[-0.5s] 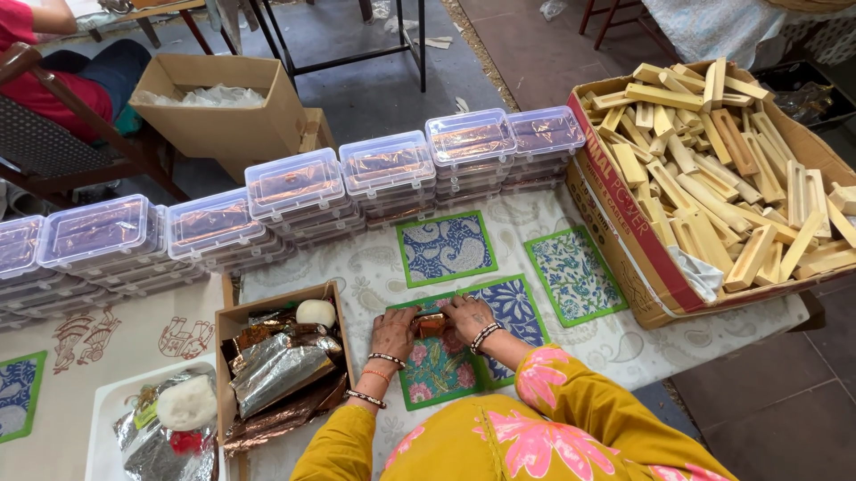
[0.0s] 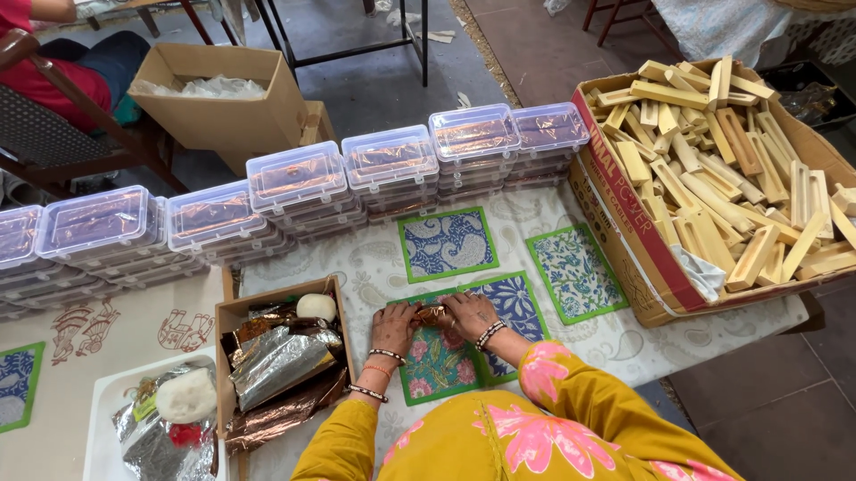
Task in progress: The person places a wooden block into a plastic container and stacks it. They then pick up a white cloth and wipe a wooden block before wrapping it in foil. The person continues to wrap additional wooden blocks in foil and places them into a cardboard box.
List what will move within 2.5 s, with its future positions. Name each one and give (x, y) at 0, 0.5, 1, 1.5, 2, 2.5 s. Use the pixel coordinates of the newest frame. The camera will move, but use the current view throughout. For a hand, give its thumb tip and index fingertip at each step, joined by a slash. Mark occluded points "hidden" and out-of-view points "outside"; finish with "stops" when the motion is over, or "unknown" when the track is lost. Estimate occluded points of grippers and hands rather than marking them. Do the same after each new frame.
copper foil-wrapped wooden block: (431, 315) (430, 286) (445, 276) (451, 276) (461, 292) (459, 301)
left hand: (412, 326)/(419, 303) (415, 303)/(412, 281) (419, 287)/(421, 258) (405, 279)/(410, 278) (411, 287)/(415, 287) (411, 293)/(419, 294)
right hand: (445, 318)/(444, 301) (457, 291)/(450, 274) (477, 270)/(470, 263) (523, 237)/(503, 227) (492, 307)/(483, 275) (508, 314)/(501, 290)

